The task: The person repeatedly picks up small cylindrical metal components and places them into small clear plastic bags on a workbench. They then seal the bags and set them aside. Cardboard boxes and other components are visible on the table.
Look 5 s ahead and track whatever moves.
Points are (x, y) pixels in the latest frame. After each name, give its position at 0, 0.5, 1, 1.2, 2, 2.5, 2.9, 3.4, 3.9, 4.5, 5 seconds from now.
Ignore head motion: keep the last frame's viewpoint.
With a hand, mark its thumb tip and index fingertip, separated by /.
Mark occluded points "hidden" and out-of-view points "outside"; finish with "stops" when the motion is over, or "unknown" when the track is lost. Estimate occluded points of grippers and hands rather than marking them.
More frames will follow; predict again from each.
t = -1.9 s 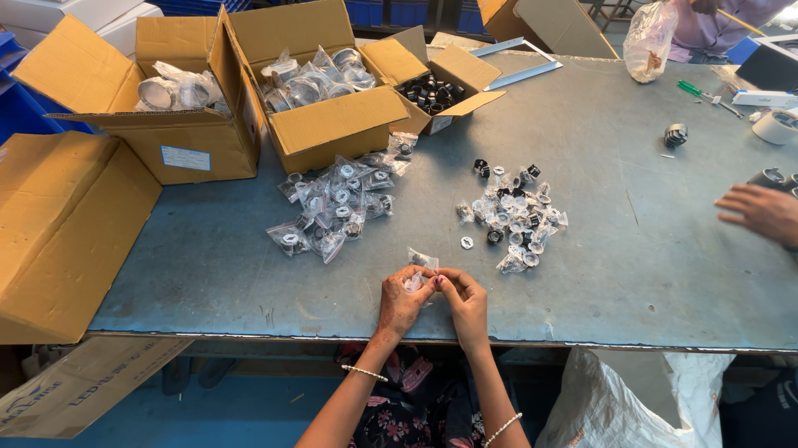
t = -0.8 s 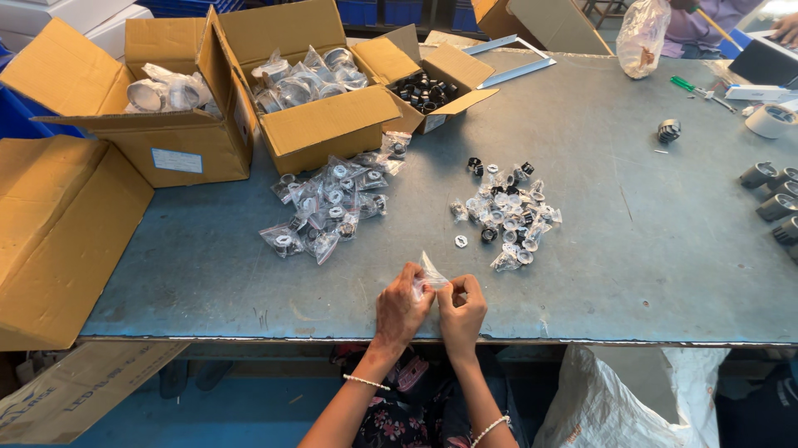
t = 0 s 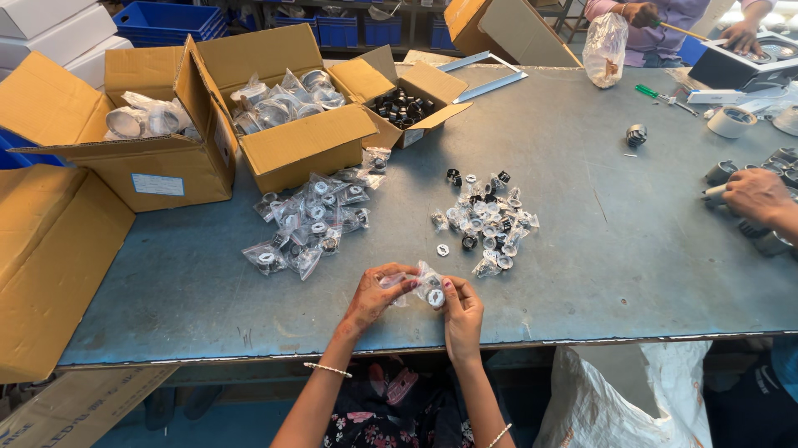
small clear zip bag: (429, 285) (441, 279) (439, 280) (435, 282) (429, 300) (435, 284) (447, 273) (435, 282) (335, 295) hidden hidden
crumpled empty clear plastic bags: (393, 284) (379, 248) (404, 271) (389, 266) (405, 288) (399, 271) (383, 239) (416, 272) (334, 297) (360, 289) (354, 288)
small clear zip bag: hidden hidden hidden hidden hidden hidden hidden hidden (357, 225) (404, 277) (395, 268)
small packet of metal clips: hidden (413, 245) (435, 260) stops
white plastic disc: (435, 297) (450, 294) (441, 291) (441, 294) (433, 307) (419, 271) (409, 246) hidden hidden hidden hidden
left hand: (418, 285)/(417, 275) (400, 250)/(398, 249) (426, 275)/(425, 273) (413, 267)/(416, 269) (426, 303)/(425, 299) (423, 285)/(418, 284) (411, 248)/(405, 249) (432, 251)/(436, 264) (326, 275)/(331, 261) (382, 279)/(385, 271) (382, 280)/(382, 283)
right hand: (448, 283)/(439, 279) (465, 284)/(457, 283) (462, 283)/(453, 283) (460, 283)/(452, 283) (447, 289)/(441, 289) (443, 289)/(438, 288) (462, 289)/(457, 289) (446, 290)/(446, 288) (359, 240)/(351, 222) (410, 272)/(402, 274) (403, 269)/(408, 257)

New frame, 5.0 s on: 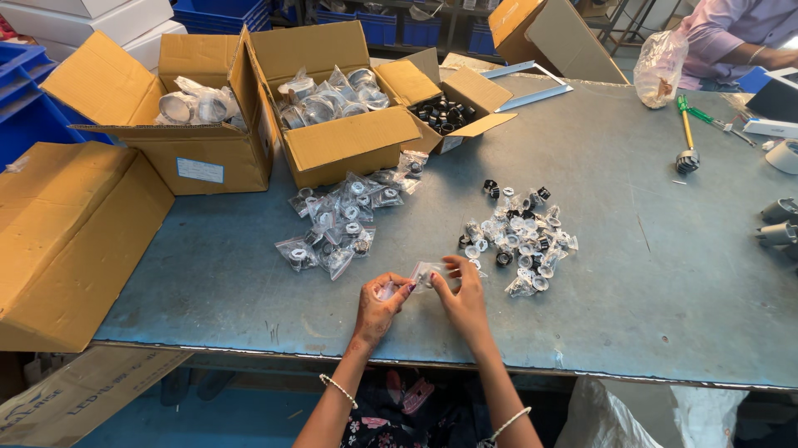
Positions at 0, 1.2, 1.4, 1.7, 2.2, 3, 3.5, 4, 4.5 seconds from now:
crumpled empty clear plastic bags: (385, 291) (397, 294) (399, 295) (403, 296) (393, 293) (408, 269) (456, 264) (454, 243) (470, 257)
small clear zip bag: (428, 275) (417, 282) (417, 281) (416, 280) (420, 288) (446, 270) (496, 268) (521, 256) (511, 263)
left hand: (414, 286)/(414, 288) (423, 297)/(421, 298) (424, 297)/(422, 297) (426, 299)/(422, 299) (412, 289)/(406, 292) (431, 268)/(424, 266) (480, 268)/(482, 261) (476, 249)/(469, 249) (491, 264)/(494, 260)
right hand: (436, 277)/(442, 265) (431, 290)/(425, 291) (432, 291)/(426, 291) (430, 292)/(425, 293) (433, 297)/(435, 304) (470, 275)/(457, 269) (515, 267)/(510, 268) (539, 255)/(537, 256) (534, 260)/(534, 260)

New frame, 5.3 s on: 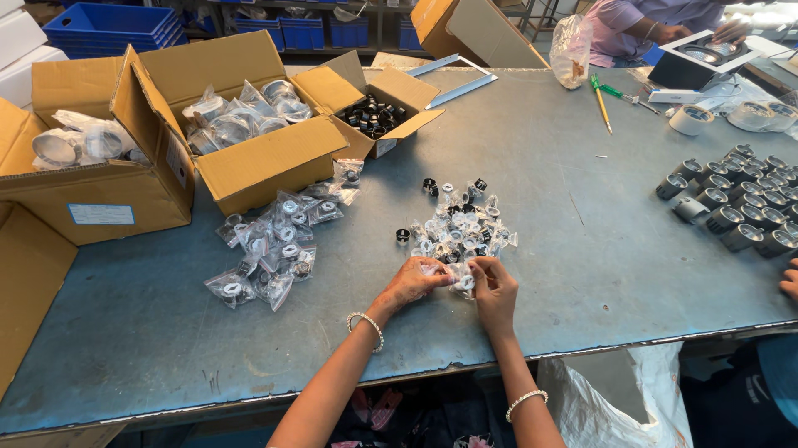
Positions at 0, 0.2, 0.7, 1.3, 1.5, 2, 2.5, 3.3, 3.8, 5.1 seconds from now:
crumpled empty clear plastic bags: (428, 270) (421, 261) (413, 251) (419, 238) (418, 237) (449, 259) (446, 274) hidden hidden hidden
small clear zip bag: (460, 276) (469, 264) (486, 252) (424, 235) hidden hidden hidden hidden hidden hidden
small clear zip bag: hidden hidden hidden hidden hidden hidden hidden hidden (346, 169) (411, 234)
left hand: (451, 279)/(448, 277) (446, 268)/(437, 266) (432, 247)/(431, 248) (386, 228)/(420, 219) (378, 221)/(429, 211) (436, 257)/(437, 248) (437, 263)/(437, 264) (410, 239)/(411, 230) (371, 195)/(351, 161) (402, 235)/(410, 230)
right hand: (474, 265)/(472, 264) (489, 258)/(487, 258) (499, 256)/(500, 249) (397, 266)/(398, 236) (413, 264)/(408, 233) (456, 262)/(454, 249) (451, 282)/(447, 253) (572, 380)/(581, 372) (450, 313)/(452, 318) (443, 255)/(447, 234)

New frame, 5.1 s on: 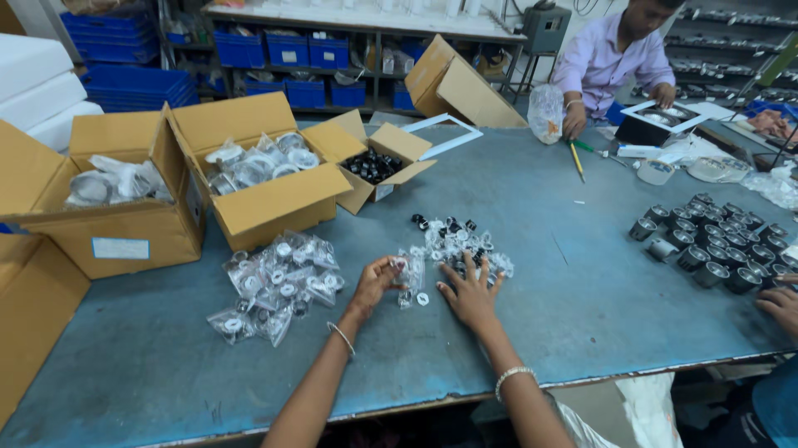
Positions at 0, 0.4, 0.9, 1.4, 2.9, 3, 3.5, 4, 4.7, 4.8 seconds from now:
small clear zip bag: (409, 266) (421, 287) (422, 302) (433, 293) (422, 288) (418, 286) (420, 289) (438, 276) (442, 282) (442, 283)
left hand: (400, 266)/(407, 263) (409, 279)/(416, 277) (420, 289)/(424, 287) (423, 297)/(425, 292) (413, 288)/(410, 277) (410, 288)/(410, 277) (411, 284)/(407, 281) (410, 280)/(406, 276) (416, 288)/(426, 283) (416, 288)/(426, 281)
right hand: (438, 286)/(442, 266) (429, 298)/(428, 296) (437, 293)/(436, 287) (440, 292)/(445, 286) (432, 300)/(432, 302) (442, 294)/(435, 291) (443, 294)/(436, 293) (455, 272)/(456, 274) (458, 276)/(455, 273) (458, 279)/(457, 274)

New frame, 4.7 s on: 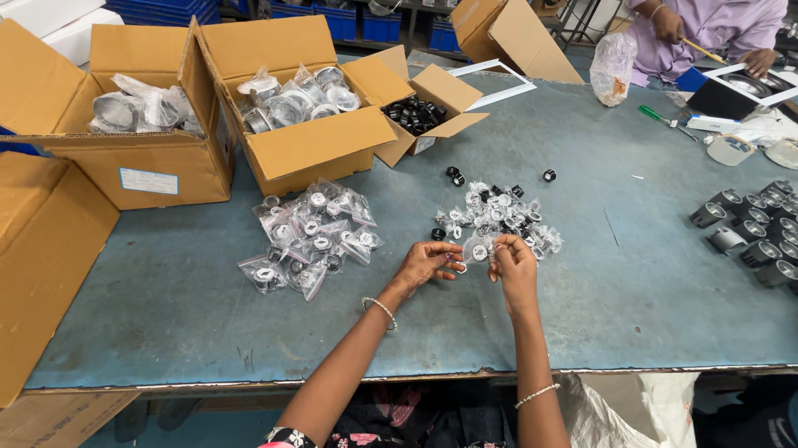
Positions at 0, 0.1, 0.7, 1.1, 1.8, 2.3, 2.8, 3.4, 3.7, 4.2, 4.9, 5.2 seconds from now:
small clear zip bag: (479, 250) (480, 251) (476, 256) (479, 259) (506, 249) (466, 242) hidden hidden hidden hidden hidden hidden
small clear zip bag: hidden hidden hidden hidden hidden hidden hidden hidden (366, 236) (370, 234) (437, 260) (433, 266)
left hand: (449, 253)/(459, 249) (450, 253)/(460, 247) (460, 256)/(462, 254) (464, 261)/(466, 256) (454, 252)/(452, 250) (457, 239)/(463, 223) (392, 217)/(402, 220) (389, 215)/(383, 212) (381, 242)/(358, 226) (374, 243)/(367, 238) (421, 266)/(420, 266) (411, 266)/(415, 265)
right hand: (498, 246)/(496, 242) (499, 249)/(498, 244) (492, 255)/(488, 253) (495, 258)/(491, 253) (521, 248)/(523, 247) (484, 247)/(486, 240) outside outside (629, 341)/(612, 338) (594, 254)/(582, 251) (446, 271)/(442, 267) (449, 271)/(441, 270)

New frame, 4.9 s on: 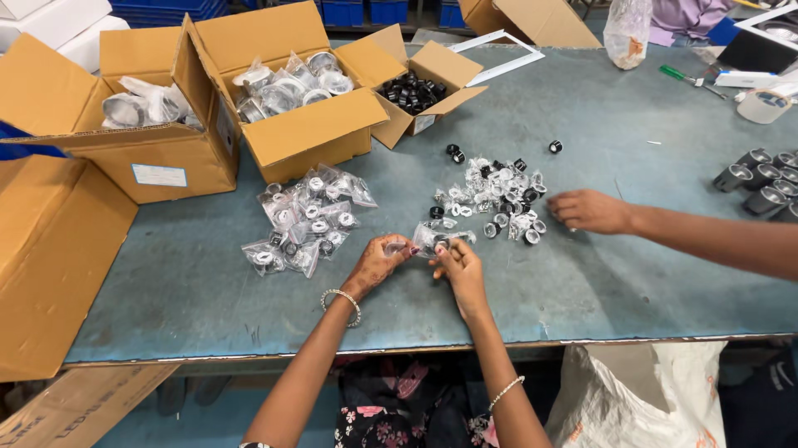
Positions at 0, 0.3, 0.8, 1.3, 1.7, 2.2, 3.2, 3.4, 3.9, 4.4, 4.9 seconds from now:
small clear zip bag: (430, 241) (427, 247) (417, 252) (417, 251) (426, 254) (423, 253) (462, 248) (461, 249) (476, 249) (466, 233) (463, 219)
left hand: (414, 248)/(414, 248) (406, 249)/(409, 247) (410, 255)/(411, 258) (420, 263)/(417, 263) (423, 267)/(417, 260) (419, 262)/(406, 255) (446, 251)/(450, 242) (446, 253)/(444, 248) (431, 227)/(432, 228) (439, 231)/(438, 224) (443, 235)/(444, 225)
right hand: (440, 252)/(437, 248) (442, 252)/(436, 251) (424, 265)/(426, 253) (424, 266)/(420, 260) (430, 262)/(432, 267) (429, 266)/(434, 269) (471, 255)/(467, 255) (471, 255)/(469, 261) (500, 258)/(495, 263) (481, 231)/(483, 228) (473, 221)/(476, 207)

